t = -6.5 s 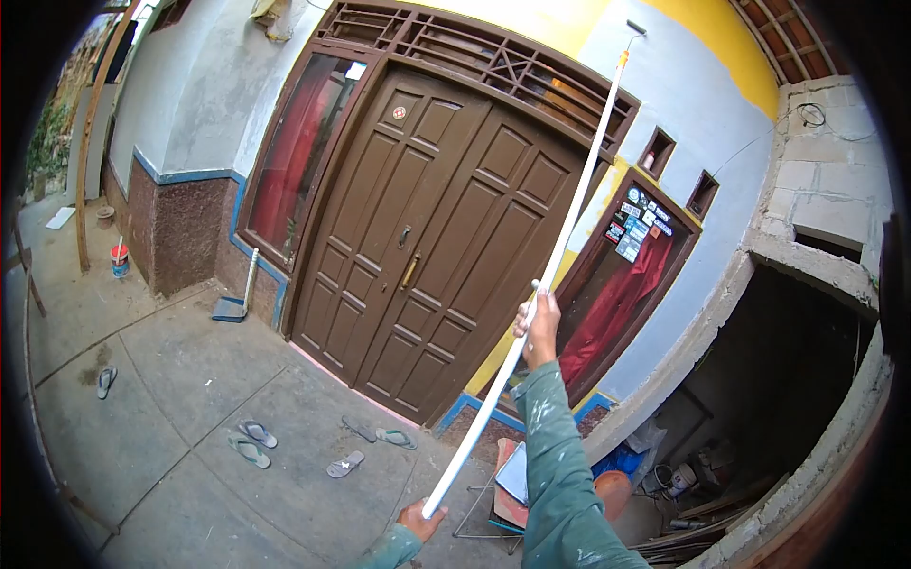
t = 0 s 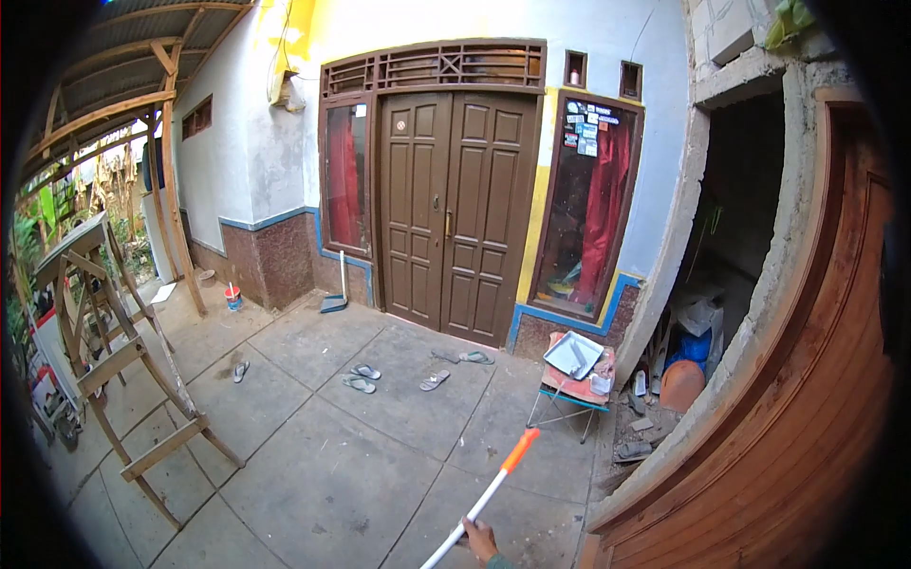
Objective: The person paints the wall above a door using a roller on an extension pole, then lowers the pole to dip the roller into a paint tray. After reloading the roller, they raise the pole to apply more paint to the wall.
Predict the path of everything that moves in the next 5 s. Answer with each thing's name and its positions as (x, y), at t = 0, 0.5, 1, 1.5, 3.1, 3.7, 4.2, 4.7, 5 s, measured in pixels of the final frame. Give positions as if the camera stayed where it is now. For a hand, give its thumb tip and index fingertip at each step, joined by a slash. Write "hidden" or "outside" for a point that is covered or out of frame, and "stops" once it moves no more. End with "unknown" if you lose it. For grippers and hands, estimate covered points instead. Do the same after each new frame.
paint roller on white extension pole: hidden hidden (493, 275) (499, 231) (518, 187) (523, 189) (524, 276) (507, 395) (515, 412)

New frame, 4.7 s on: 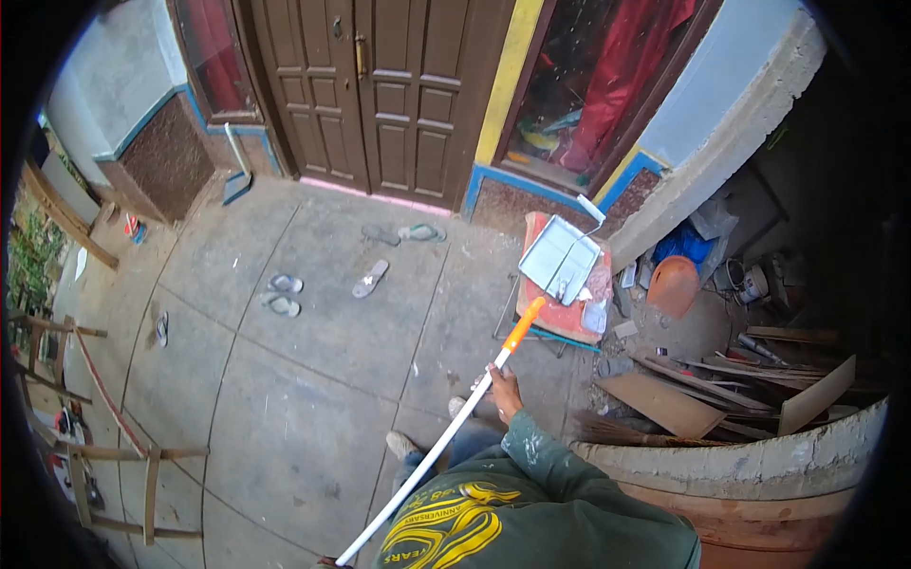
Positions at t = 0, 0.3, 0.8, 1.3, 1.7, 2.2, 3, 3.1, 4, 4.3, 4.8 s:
paint roller on white extension pole: (470, 405) (483, 431) (507, 438) (480, 441) (469, 428) (462, 411) (455, 409) (458, 408) (463, 403) (465, 403) (461, 410)
left hand: outside outside outside outside (390, 551)/(374, 556) (368, 536)/(356, 547) (341, 539)/(334, 551) (349, 535)/(344, 548) (336, 524)/(333, 539) (349, 524)/(343, 538) (308, 557)/outside
right hand: (490, 364)/(487, 369) (507, 375)/(504, 380) (533, 365)/(529, 369) (510, 371)/(508, 373) (503, 358)/(501, 362) (496, 351)/(494, 356) (485, 355)/(482, 362) (490, 351)/(488, 357) (495, 350)/(491, 354) (498, 348)/(494, 353) (475, 382)/(472, 387)

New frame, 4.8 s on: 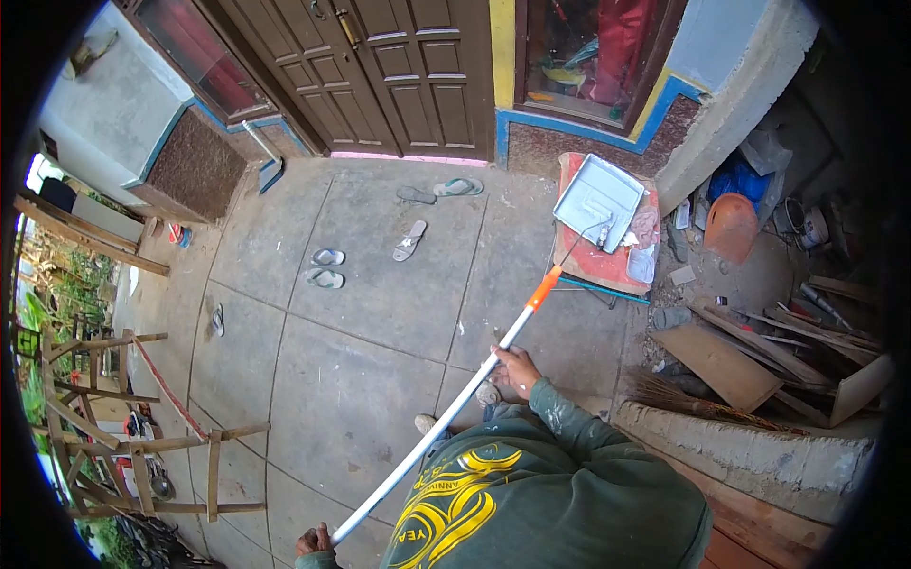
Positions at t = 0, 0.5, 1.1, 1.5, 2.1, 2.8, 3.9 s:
paint roller on white extension pole: (477, 380) (476, 376) (466, 374) (458, 382) (456, 388) (456, 386) (444, 383)
left hand: (323, 524)/(328, 539) (314, 527)/(319, 544) (309, 516)/(311, 533) (298, 527)/(296, 543) (287, 538)/(293, 549) (278, 541)/(281, 549) (280, 521)/(282, 535)
right hand: (494, 349)/(493, 354) (485, 356)/(483, 362) (493, 332)/(489, 338) (482, 343)/(478, 349) (465, 365)/(463, 373) (467, 363)/(463, 369) (470, 344)/(466, 354)

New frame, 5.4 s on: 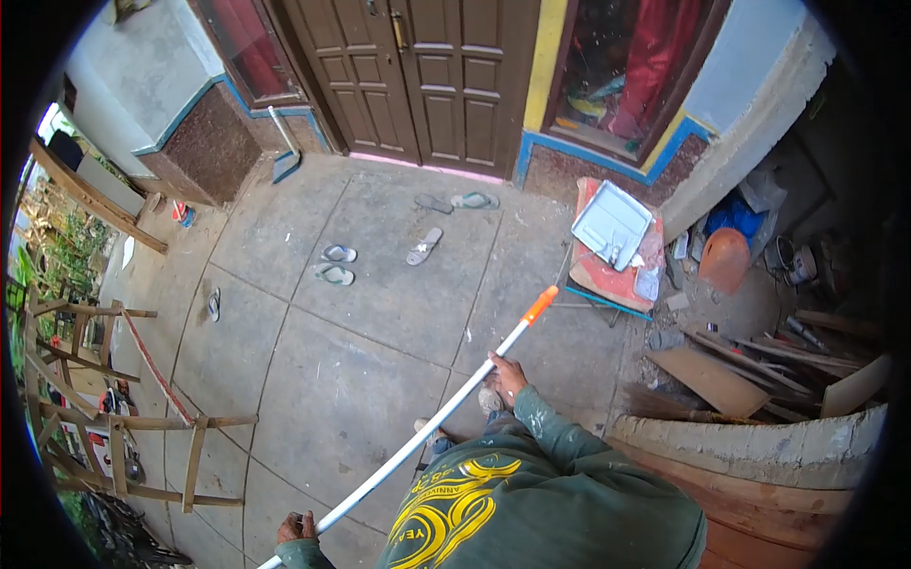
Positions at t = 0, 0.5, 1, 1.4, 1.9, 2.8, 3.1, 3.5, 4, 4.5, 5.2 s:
paint roller on white extension pole: (467, 388) (478, 369) (419, 268) (165, 105) outside outside outside outside outside outside outside
left hand: (309, 513)/(306, 525) (314, 484)/(306, 482) (297, 486)/(296, 477) (290, 419)/(287, 417) (353, 364)/(351, 358) (333, 278)/(336, 280) (296, 252)/(298, 266) (267, 238)/(277, 244) (257, 235)/(271, 257) unknown
right hand: (492, 353)/(488, 361) (530, 315)/(525, 319) (552, 33)/(512, 60) (75, 302)/(95, 225) (70, 113)/(103, 85) (203, 118)/(220, 97) (178, 111)/(205, 84) (175, 136)/(204, 108) (179, 124)/(206, 100) unknown

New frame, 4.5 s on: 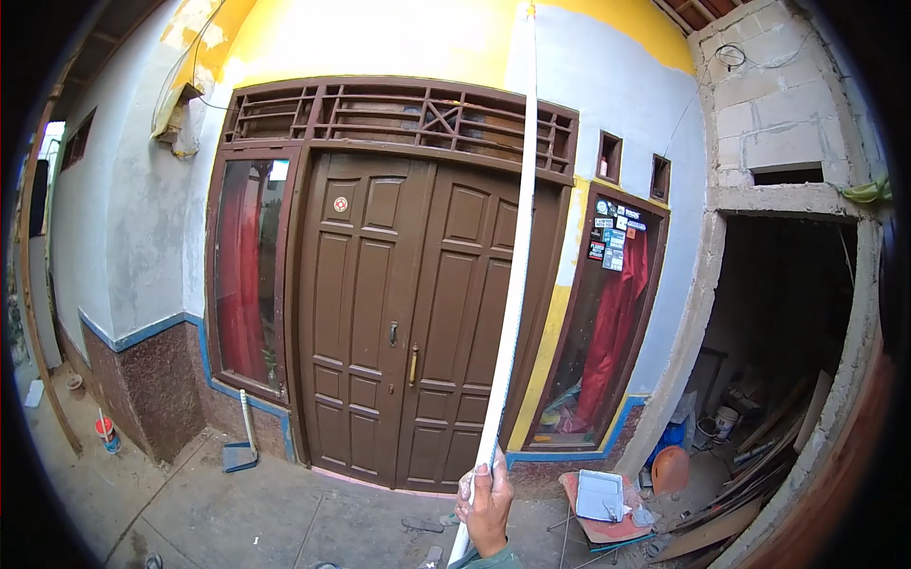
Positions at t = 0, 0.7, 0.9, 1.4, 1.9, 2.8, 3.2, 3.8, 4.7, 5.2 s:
paint roller on white extension pole: (525, 273) (501, 263) (495, 263) (488, 266) (484, 265) (489, 272) (491, 263) (491, 267) (481, 301) hidden

